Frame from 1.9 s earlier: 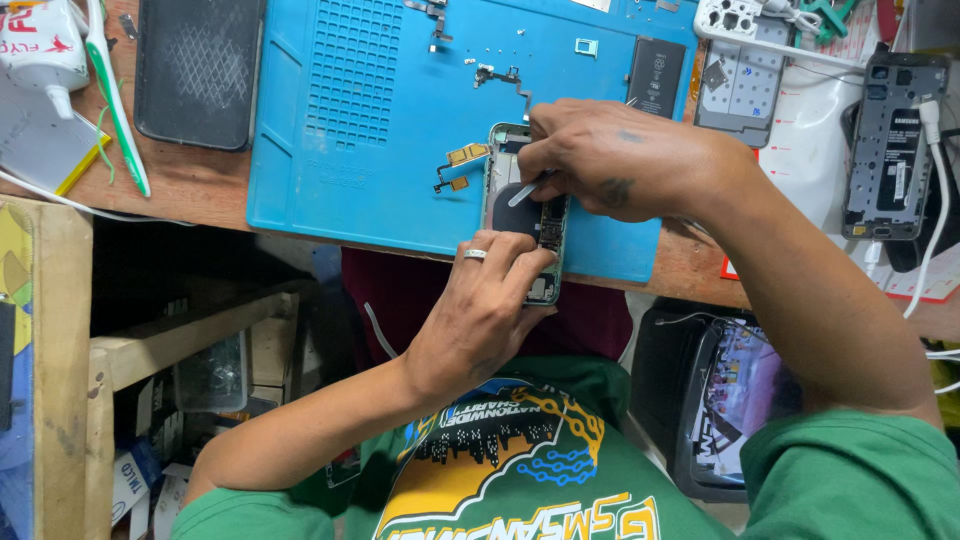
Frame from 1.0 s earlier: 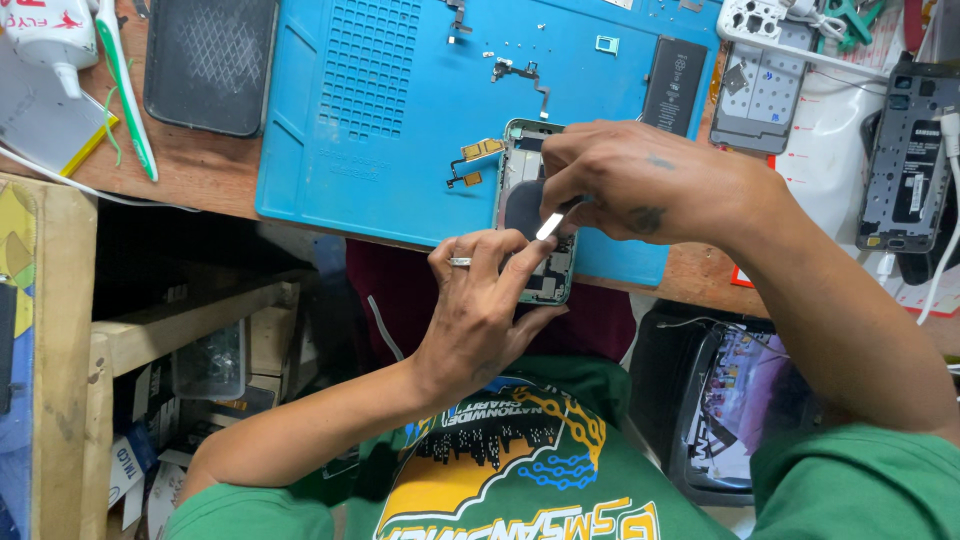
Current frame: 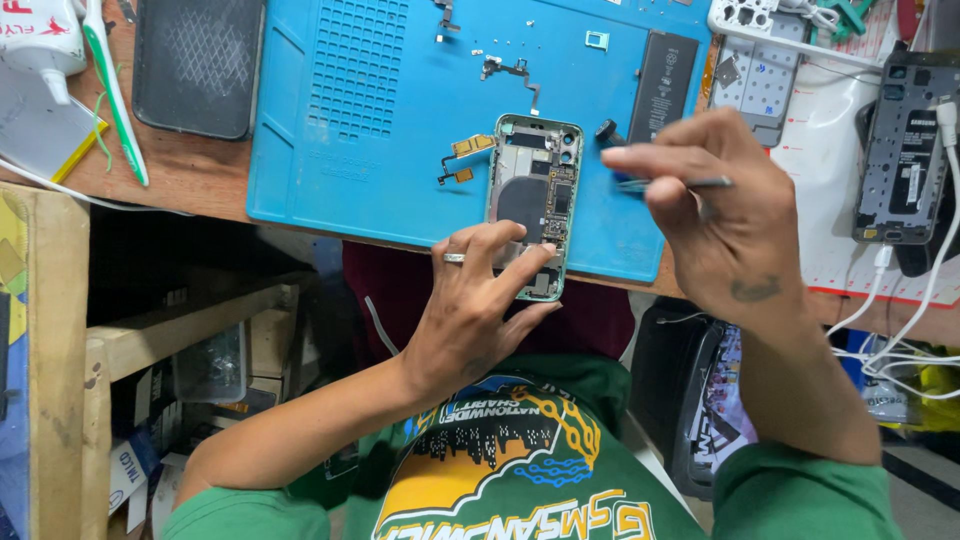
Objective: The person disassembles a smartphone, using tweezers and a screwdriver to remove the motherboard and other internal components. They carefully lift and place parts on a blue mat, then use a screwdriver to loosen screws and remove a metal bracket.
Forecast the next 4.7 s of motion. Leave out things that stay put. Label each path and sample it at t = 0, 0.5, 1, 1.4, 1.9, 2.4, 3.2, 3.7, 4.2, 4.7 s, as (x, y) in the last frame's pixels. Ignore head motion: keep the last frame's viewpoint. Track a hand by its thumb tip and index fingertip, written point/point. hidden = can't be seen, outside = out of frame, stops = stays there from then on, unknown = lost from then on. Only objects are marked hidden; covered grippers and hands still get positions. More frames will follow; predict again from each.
metal tweezers: (675, 185) (638, 246) (637, 242) (633, 245) (627, 244) (631, 245) (660, 241) (657, 236) (654, 262) (664, 280)
left hand: (547, 315)/(551, 250) (550, 308)/(548, 252) (549, 307)/(546, 251) (550, 307)/(546, 251) (548, 307)/(546, 251) (549, 304)/(547, 249) (551, 300)/(545, 249) (552, 303)/(545, 249) (548, 305)/(551, 230) (552, 309)/(557, 246)
right hand: (638, 194)/(621, 166) (622, 251)/(638, 244) (624, 246)/(639, 239) (620, 248)/(635, 241) (610, 251)/(625, 241) (615, 250)/(630, 243) (635, 241)/(650, 230) (636, 235)/(645, 225) (631, 261)/(647, 254) (642, 280)/(658, 274)

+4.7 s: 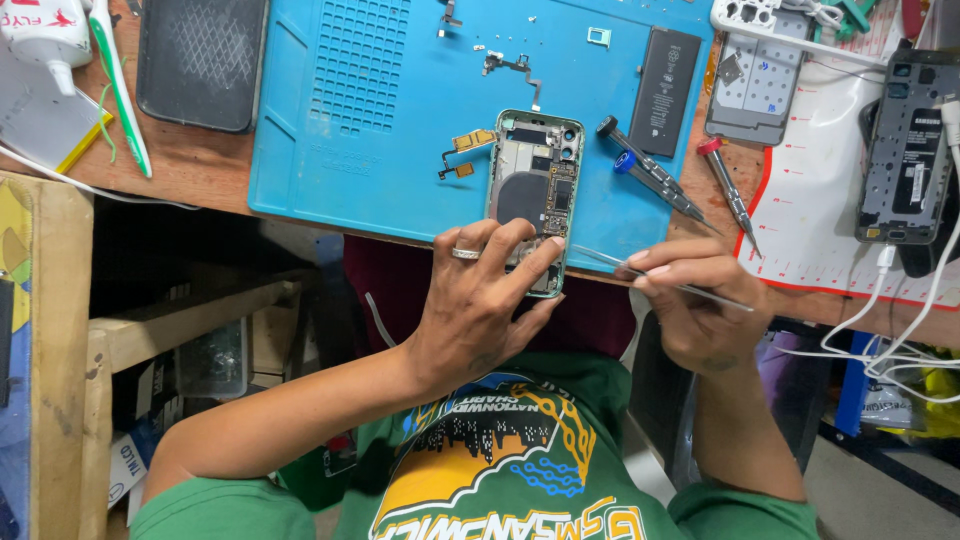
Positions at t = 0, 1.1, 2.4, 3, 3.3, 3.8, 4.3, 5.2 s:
metal tweezers: (663, 279) (648, 231) (664, 214) (563, 238) (554, 227) (530, 222) (527, 220) (535, 223)
right hand: (641, 279)/(658, 273) (618, 230)/(632, 214) (643, 215)/(645, 200) (592, 239)/(536, 226) (586, 226)/(540, 220) (561, 226)/(553, 222) (566, 224)/(553, 218) (572, 228)/(555, 219)

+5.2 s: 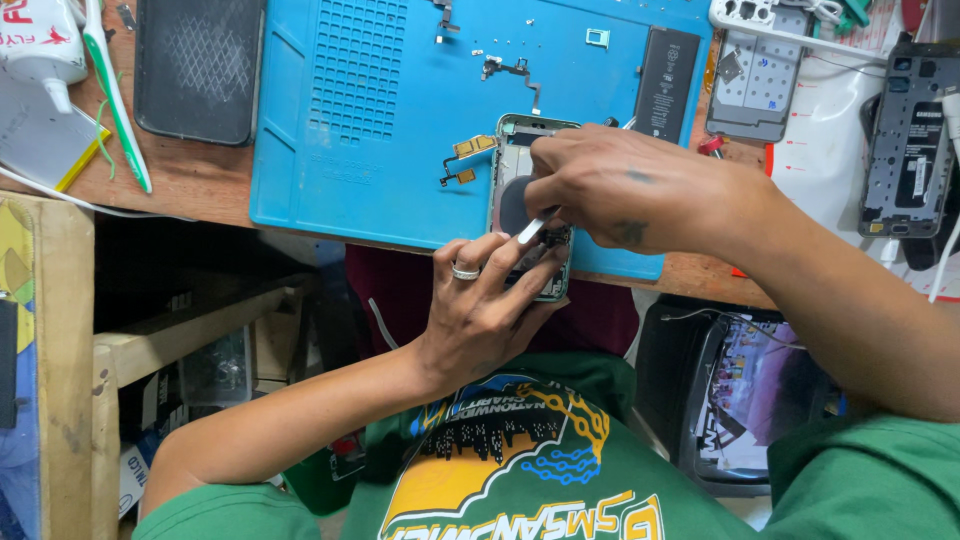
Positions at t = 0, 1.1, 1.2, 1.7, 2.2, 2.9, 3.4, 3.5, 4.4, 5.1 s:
metal tweezers: (538, 224) (657, 257) (657, 258) (638, 293) (649, 268) (657, 274) (654, 264) (645, 264) (633, 296) (631, 294)
right hand: (576, 228)/(558, 219) (631, 261)/(635, 254) (633, 263)/(636, 252) (608, 296)/(618, 286) (619, 268)/(633, 253) (632, 273)/(643, 259) (624, 253)/(632, 242) (613, 251)/(621, 240) (613, 291)/(618, 280) (616, 295)/(619, 281)

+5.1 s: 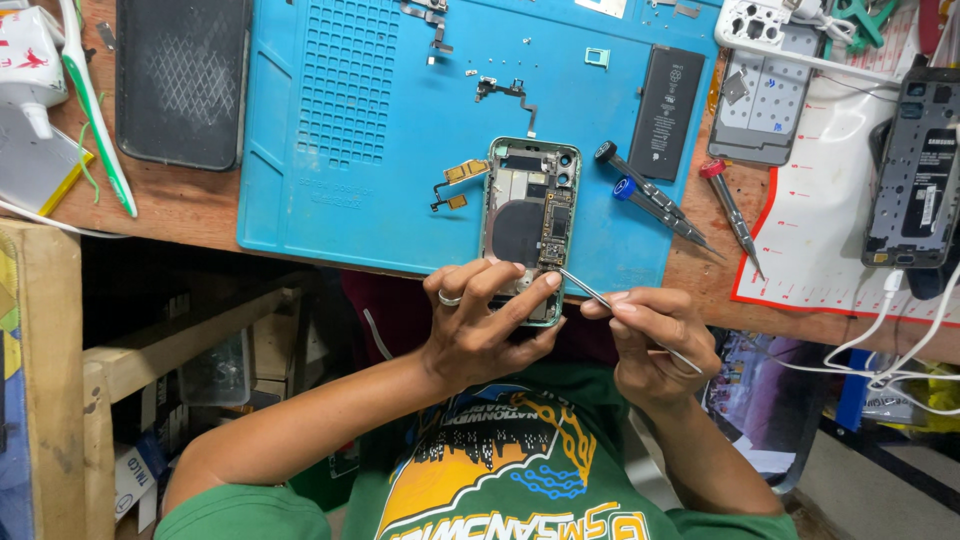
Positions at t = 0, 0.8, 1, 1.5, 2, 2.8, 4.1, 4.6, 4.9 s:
metal tweezers: (630, 320) (631, 313) (632, 312) (644, 315) (646, 311) (741, 296) (626, 254) (594, 203) (613, 161)
phone motherboard: (557, 225) (555, 218) (554, 218) (549, 220) (545, 223) (536, 219) (561, 235) (490, 166) (506, 150)
left hand: (556, 323)/(555, 279) (532, 283)/(545, 232) (533, 275)/(559, 243) (533, 246)/(552, 217) (521, 265)/(543, 240) (509, 259)/(514, 256) (565, 308)/(552, 276) (521, 211)/(471, 113) (457, 158)/(455, 101)
right hand: (615, 319)/(618, 307) (625, 315)/(628, 301) (622, 317)/(626, 303) (630, 313)/(635, 299) (634, 315)/(638, 302) (753, 299)/(713, 272) (577, 266)/(559, 257) (540, 245)/(530, 212) (533, 191)/(540, 158)

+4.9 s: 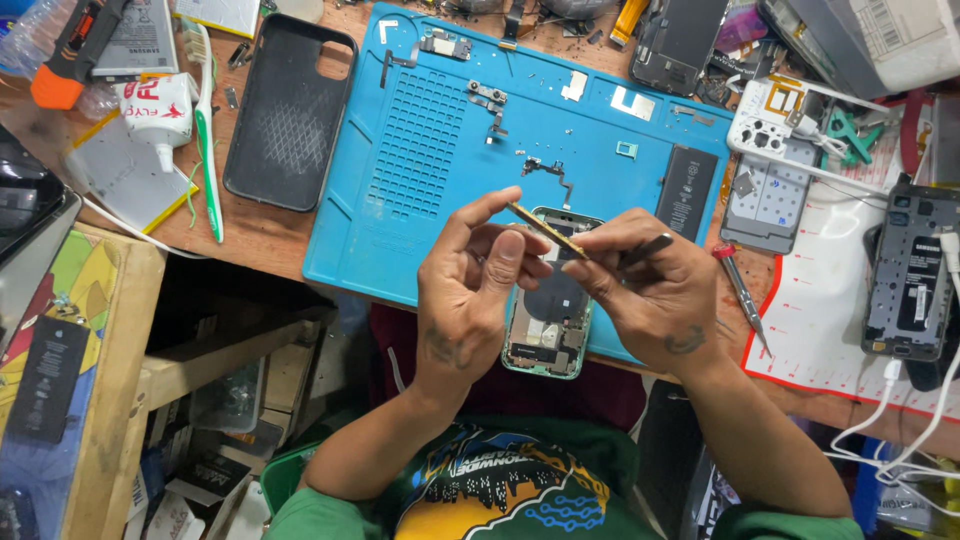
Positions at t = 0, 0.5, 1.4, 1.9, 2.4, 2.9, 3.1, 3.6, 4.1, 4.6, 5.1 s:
metal tweezers: (641, 253) (631, 258) (632, 259) (634, 253) (654, 228) (647, 229) (646, 229) (646, 242) (635, 232) (619, 246) (643, 240)
phone motherboard: (547, 231) (540, 240) (541, 245) (544, 246) (547, 244) (547, 246) (557, 251) (564, 266) (558, 266) (563, 270) (552, 257)
left hand: (518, 241)/(518, 195) (500, 239)/(506, 219) (497, 252)/(492, 236) (500, 255)/(499, 241) (510, 267)/(508, 224) (518, 271)/(511, 228) (530, 277)/(521, 239) (536, 282)/(532, 247) (528, 274)/(528, 239) (536, 276)/(537, 242) (517, 262)/(517, 234)
right hand: (572, 270)/(580, 244) (569, 264)/(577, 243) (568, 263)/(574, 240) (582, 260)/(583, 245) (597, 256)/(592, 226) (598, 260)/(590, 229) (580, 266)/(597, 235) (581, 249)/(590, 259) (592, 239)/(575, 243) (578, 260)/(572, 271) (595, 278)/(588, 241)

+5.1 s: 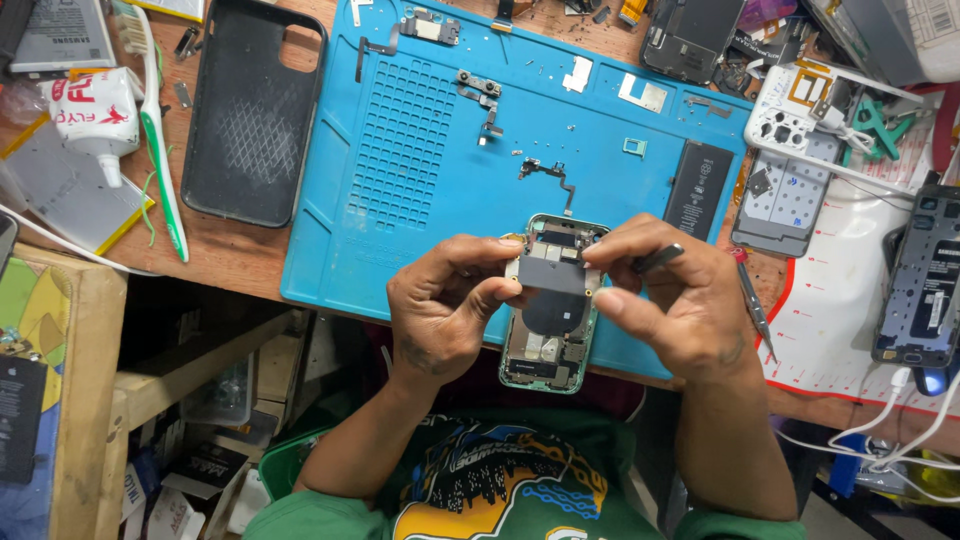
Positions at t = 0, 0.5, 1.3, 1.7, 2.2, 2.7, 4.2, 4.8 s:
metal tweezers: (655, 260) (646, 265) (646, 271) (655, 252) (658, 250) (656, 256) (716, 272) (739, 319)
phone motherboard: (552, 276) (551, 271) (553, 277) (552, 266) (548, 260) (548, 263) (539, 256) (526, 252)
left hand: (513, 285)/(512, 249) (510, 287)/(504, 252) (506, 288)/(505, 274) (509, 281)/(502, 254) (515, 278)/(505, 240) (513, 279)/(503, 241) (508, 273)/(498, 235) (487, 259)/(478, 225)
right hand: (600, 301)/(593, 258) (583, 297)/(586, 261) (591, 288)/(588, 265) (597, 276)/(591, 248) (595, 288)/(597, 245) (590, 298)/(601, 250) (694, 249)/(659, 265) (695, 298)/(702, 289)

